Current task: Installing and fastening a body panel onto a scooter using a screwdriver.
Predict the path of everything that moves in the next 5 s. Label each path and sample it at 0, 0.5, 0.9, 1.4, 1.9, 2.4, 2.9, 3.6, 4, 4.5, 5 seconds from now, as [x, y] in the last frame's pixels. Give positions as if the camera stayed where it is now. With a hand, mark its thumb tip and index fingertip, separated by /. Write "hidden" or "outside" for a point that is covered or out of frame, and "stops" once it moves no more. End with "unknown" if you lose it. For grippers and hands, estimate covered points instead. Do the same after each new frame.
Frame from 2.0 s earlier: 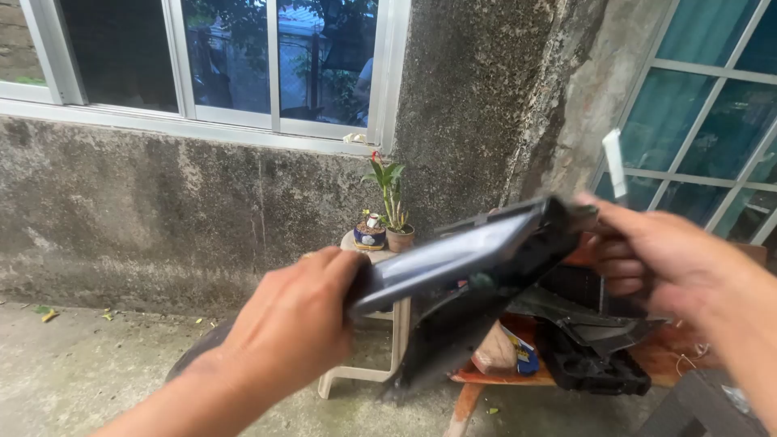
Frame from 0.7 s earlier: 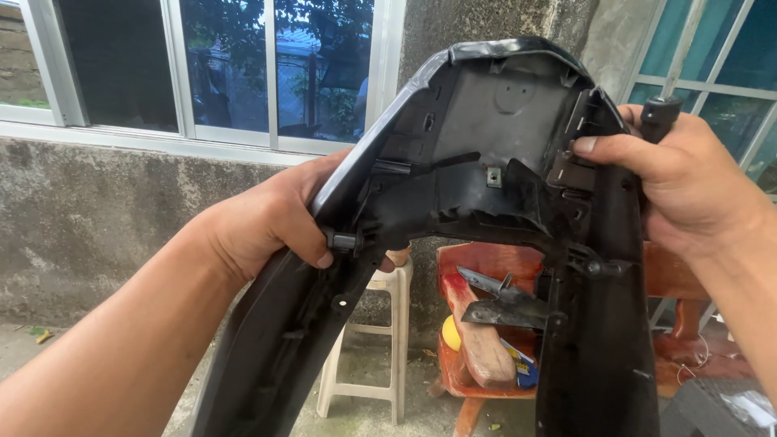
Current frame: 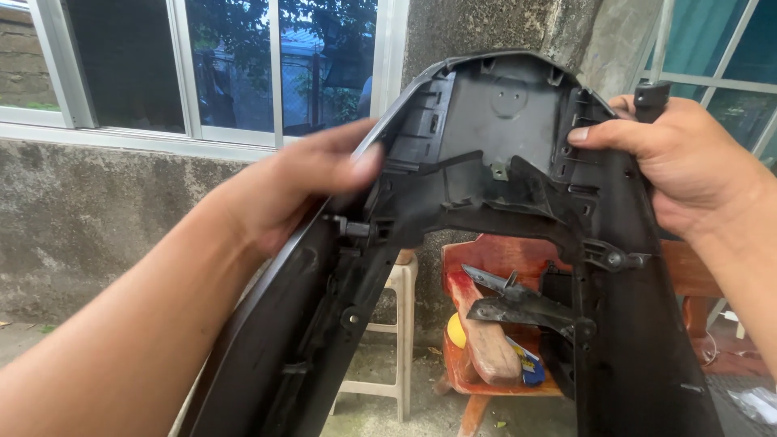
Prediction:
black and gray U-shaped scooter body panel: [488, 185] [494, 156] [492, 189] [487, 197] [492, 208] [492, 232] [520, 248] [502, 209] [499, 216] [468, 178] [485, 156]
black-handled screwdriver: [652, 97] [688, 54] [687, 89] [672, 89] [687, 80] [668, 115] [703, 129] [681, 153] [657, 155] [520, 272] [467, 241]
left hand: [391, 173]/[413, 131] [422, 99]/[437, 79] [435, 119]/[436, 85] [433, 127]/[451, 43] [433, 134]/[442, 57] [461, 165]/[451, 133] [484, 182]/[479, 151] [451, 136]/[460, 108] [472, 141]/[486, 98] [469, 91]/[439, 90] [476, 55]/[459, 72]
right hand: [586, 134]/[583, 128] [606, 101]/[619, 89] [588, 127]/[594, 113] [581, 132]/[579, 111] [586, 140]/[591, 85] [598, 149]/[586, 146] [630, 160]/[614, 155] [608, 184]/[593, 181] [607, 166]/[587, 194] [526, 291]/[509, 282] [467, 265]/[469, 222]

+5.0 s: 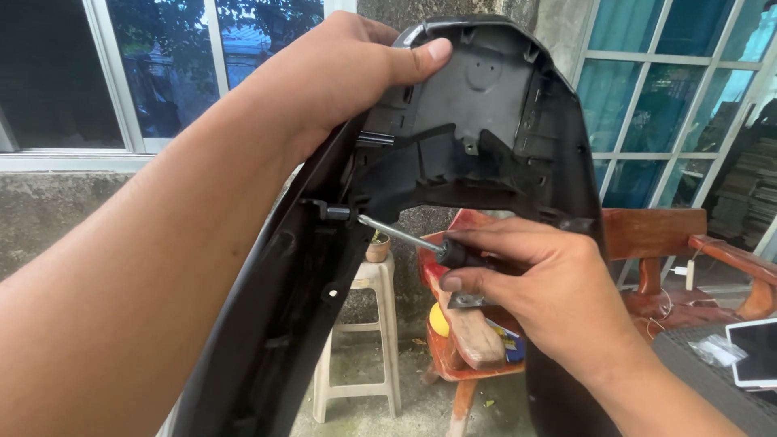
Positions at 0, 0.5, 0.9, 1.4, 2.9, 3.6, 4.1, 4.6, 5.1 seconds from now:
black and gray U-shaped scooter body panel: [461, 160] [461, 157] [467, 152] [466, 150] [470, 163] [459, 162] [460, 205] [385, 231] [280, 229]
black-handled screwdriver: [449, 252] [458, 242] [456, 239] [452, 243] [467, 229] [581, 246] [663, 92] [551, 99] [414, 74]
left hand: [445, 52]/[427, 70] [439, 52]/[432, 70] [440, 45]/[432, 62] [437, 38]/[430, 57] [449, 56]/[435, 73] [424, 49]/[418, 63] [426, 91]/[421, 101] [322, 125]/[302, 119] [195, 103]/[175, 149]
right hand: [451, 280]/[450, 231] [459, 269]/[459, 221] [461, 267]/[458, 226] [466, 268]/[455, 233] [481, 240]/[474, 204] [544, 295]/[570, 270] [571, 161]/[630, 141] [486, 162]/[523, 145] [371, 142]/[392, 135]

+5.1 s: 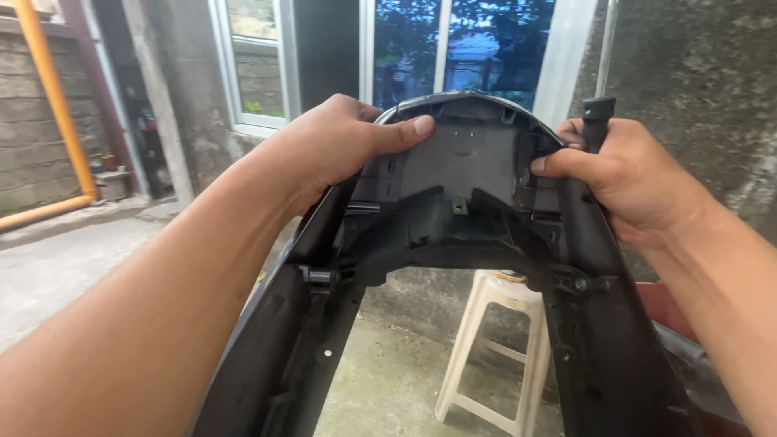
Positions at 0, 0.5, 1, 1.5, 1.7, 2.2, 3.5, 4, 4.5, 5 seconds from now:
black and gray U-shaped scooter body panel: [455, 220] [369, 204] [351, 288] [351, 284] [338, 300] [337, 359] outside outside outside outside
black-handled screwdriver: [597, 112] [510, 120] [467, 218] [507, 249] [480, 336] [471, 298] [422, 334] [222, 353] outside outside
left hand: [430, 130]/[406, 155] [136, 128]/[154, 178] [251, 325]/[264, 322] [210, 263]/[183, 244] [204, 267]/[181, 239] [197, 331]/[201, 306] unknown
right hand: [543, 165]/[564, 162] [446, 154]/[485, 162] [410, 268]/[446, 246] [444, 297]/[476, 285] [471, 287]/[457, 303] [428, 316]/[437, 307] [379, 398]/[410, 375] [160, 406]/[211, 390] outside outside

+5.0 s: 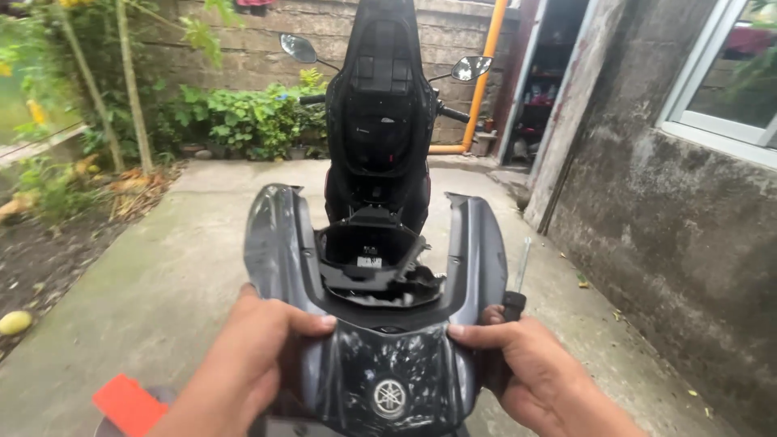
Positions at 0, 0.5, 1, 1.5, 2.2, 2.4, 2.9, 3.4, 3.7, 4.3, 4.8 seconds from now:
black and gray U-shaped scooter body panel: [386, 334] [337, 284] [358, 292] [360, 283] [364, 282] [363, 279] [364, 280] [365, 284] [374, 299] [387, 308] [390, 310]
black-handled screwdriver: [515, 301] [440, 271] [441, 269] [421, 256] [429, 253] [431, 253] [430, 251] [452, 243] [457, 244] [455, 236] [453, 234]
left hand: [323, 315]/[306, 289] [289, 267]/[295, 266] [315, 278]/[320, 282] [320, 271]/[292, 283] [313, 267]/[297, 280] [314, 261]/[296, 266] [324, 271]/[313, 284] [278, 247]/[264, 256] [301, 224]/[293, 245] [312, 220]/[285, 240] [314, 229]/[282, 238]
right hand: [461, 326]/[482, 322] [395, 287]/[401, 285] [408, 285]/[408, 287] [401, 266]/[407, 284] [398, 264]/[409, 281] [399, 262]/[407, 277] [401, 268]/[409, 279] [422, 247]/[432, 273] [424, 251]/[439, 267] [429, 248]/[448, 267] [427, 247]/[444, 262]

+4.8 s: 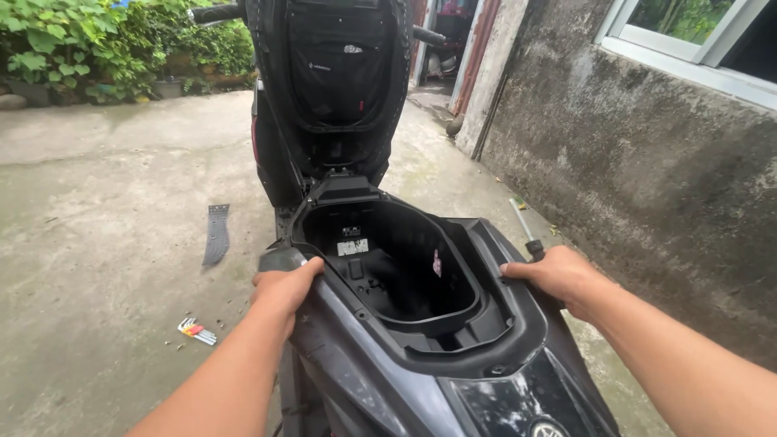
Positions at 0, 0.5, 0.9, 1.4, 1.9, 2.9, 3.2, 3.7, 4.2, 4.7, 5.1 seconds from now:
black and gray U-shaped scooter body panel: [480, 374] [481, 377] [483, 381] [488, 389] [485, 390] [489, 390] [484, 373] [491, 376] [518, 378] [514, 390] [518, 389]
black-handled screwdriver: [534, 248] [534, 253] [528, 252] [529, 253] [538, 251] [600, 300] [670, 330] [621, 367] [629, 351] [631, 307] [562, 238]
left hand: [321, 267]/[261, 284] [302, 248]/[298, 275] [307, 248]/[301, 269] [289, 242]/[296, 257] [268, 237]/[279, 266] [381, 333]/[361, 322] [459, 392]/[431, 376] [436, 417]/[367, 374] [367, 338]/[310, 297] [326, 327]/[298, 283] [306, 265]/[271, 253]
right hand: [504, 271]/[521, 284] [505, 272]/[523, 290] [501, 272]/[523, 290] [501, 273]/[520, 289] [504, 262]/[525, 286] [596, 264]/[572, 306] [628, 314]/[622, 346] [566, 362]/[571, 370] [596, 359]/[596, 363] [572, 296]/[602, 328] [516, 229]/[541, 262]

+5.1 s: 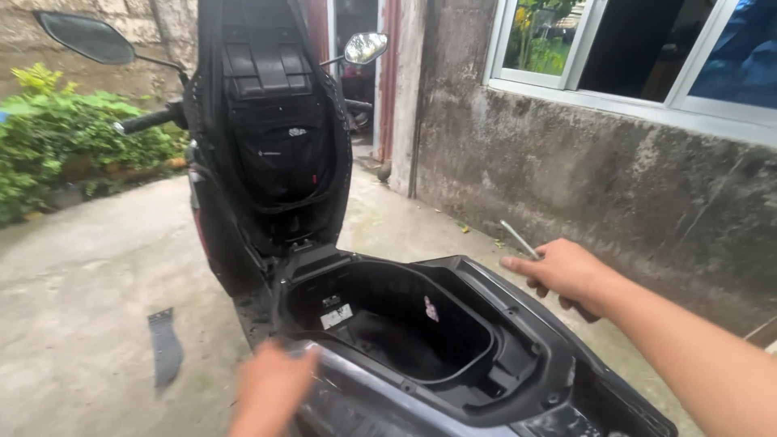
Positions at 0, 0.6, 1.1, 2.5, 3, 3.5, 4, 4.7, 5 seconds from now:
black and gray U-shaped scooter body panel: [546, 401] [572, 351] [568, 364] [561, 362] [570, 374] [579, 383] [586, 385] [572, 401] [568, 398]
black-handled screwdriver: [543, 260] [504, 247] [502, 250] [498, 256] [499, 259] [499, 252] [431, 358] [385, 407] [394, 412]
left hand: [320, 350]/[277, 348] [321, 334]/[323, 355] [307, 344]/[284, 355] [305, 351]/[285, 373] [296, 345]/[279, 368] [296, 334]/[281, 363] [319, 325]/[284, 346] [328, 320]/[276, 348] [303, 322]/[275, 343]
right hand: [505, 262]/[531, 283] [472, 257]/[497, 258] [475, 261]/[494, 260] [471, 261]/[488, 257] [474, 262]/[490, 264] [479, 251]/[496, 250] [405, 395]/[423, 360] outside/[384, 363] outside/[387, 368]

